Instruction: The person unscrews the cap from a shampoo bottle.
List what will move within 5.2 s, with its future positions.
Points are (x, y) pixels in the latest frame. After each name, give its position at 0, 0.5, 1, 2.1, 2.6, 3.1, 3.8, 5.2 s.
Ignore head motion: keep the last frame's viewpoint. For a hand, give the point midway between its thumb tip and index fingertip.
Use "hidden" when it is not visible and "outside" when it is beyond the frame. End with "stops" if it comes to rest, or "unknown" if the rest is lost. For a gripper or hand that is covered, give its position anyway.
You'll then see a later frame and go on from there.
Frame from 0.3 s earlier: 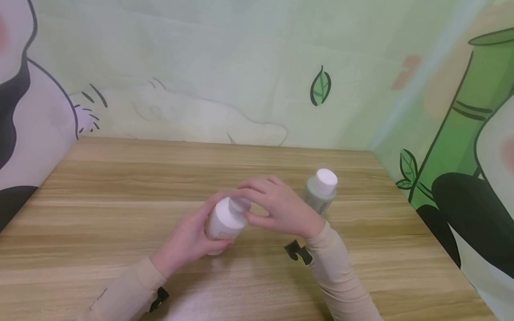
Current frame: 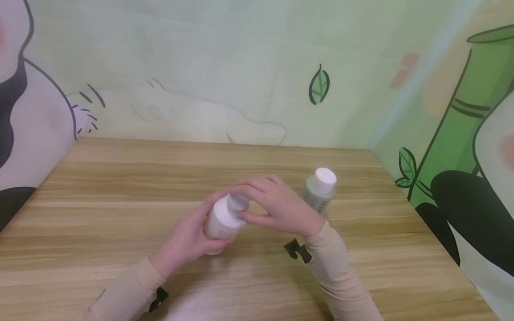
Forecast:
small silver cap: (238, 202) (239, 205) (238, 206) (238, 203) (238, 205) (239, 211) (241, 218) (246, 182)
left hand: (229, 213) (230, 214) (229, 214) (229, 213) (229, 214) (230, 213) (231, 215) (219, 209)
right hand: (234, 201) (231, 202) (227, 204) (226, 198) (230, 204) (233, 210) (242, 211) (242, 181)

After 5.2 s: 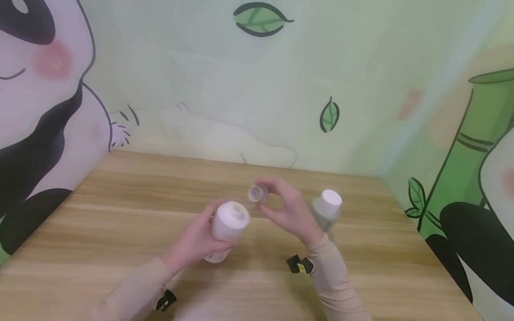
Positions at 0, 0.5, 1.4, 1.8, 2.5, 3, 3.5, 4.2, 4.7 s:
white shampoo bottle: (226, 231) (179, 223) (162, 230) stops
small silver cap: (257, 193) (226, 222) (215, 252) stops
grey-green shampoo bottle: (324, 216) (324, 216) (324, 216) (324, 216) (324, 216) (321, 222) (318, 219) (259, 219) (247, 226)
white plastic cap: (331, 200) (331, 200) (331, 200) (331, 200) (331, 200) (329, 197) (328, 199) (275, 207) (264, 219)
left hand: (231, 218) (187, 208) (168, 213) (164, 209) (262, 184) (313, 205) (317, 211) (265, 217) (255, 222)
right hand: (254, 192) (223, 216) (212, 244) (218, 234) (319, 185) (317, 194) (310, 192) (268, 207) (255, 213)

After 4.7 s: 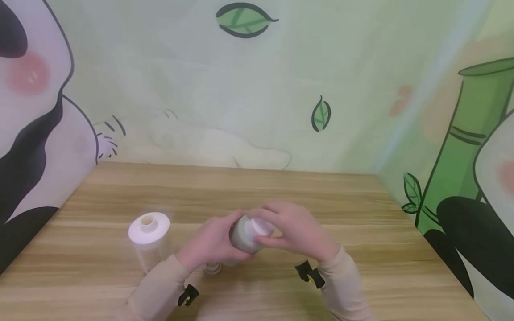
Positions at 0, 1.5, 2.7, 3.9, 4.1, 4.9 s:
grey-green shampoo bottle: (242, 236) (243, 233) (244, 229) (245, 222) (246, 224) (249, 225)
white plastic cap: (259, 229) (259, 222) (262, 209) (262, 210) stops
right hand: (249, 221) (254, 217) (253, 199) (257, 206) stops

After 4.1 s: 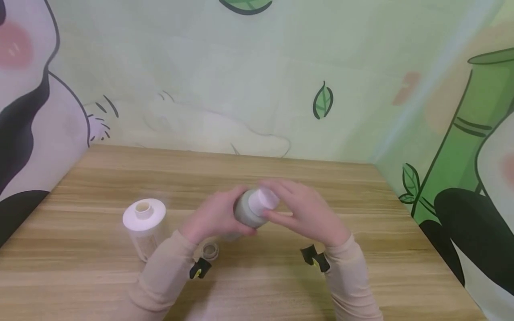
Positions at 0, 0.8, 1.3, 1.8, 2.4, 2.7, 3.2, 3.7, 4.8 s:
white plastic cap: (263, 201) (265, 202) (266, 202) (266, 201) (266, 203) (268, 202) (269, 205) (268, 203) (270, 209)
right hand: (257, 196) (260, 197) (263, 197) (264, 196) (263, 197) (263, 196) (266, 199) (265, 199) (265, 203)

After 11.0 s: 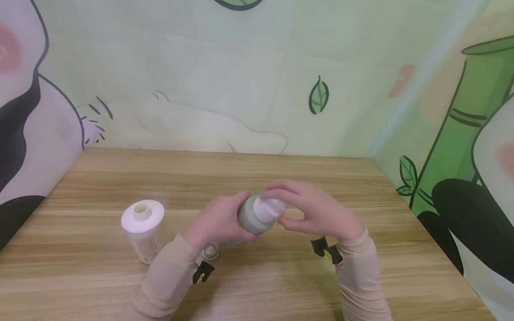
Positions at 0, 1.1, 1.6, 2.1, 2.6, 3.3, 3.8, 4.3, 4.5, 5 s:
grey-green shampoo bottle: (249, 218) (250, 219) (250, 220) (250, 219) (250, 220) (252, 221) (259, 222) (288, 207) (294, 206) (306, 215)
white plastic cap: (269, 209) (270, 207) (270, 211) (270, 209) (271, 212) (278, 211) (316, 187) (341, 188) (352, 194) (351, 216)
left hand: (255, 216) (256, 218) (257, 218) (256, 219) (258, 219) (257, 220) (266, 218) (293, 201) (299, 199) (309, 205)
right hand: (265, 204) (262, 203) (265, 208) (263, 206) (262, 209) (269, 208) (306, 186) (329, 187) (338, 192) (341, 211)

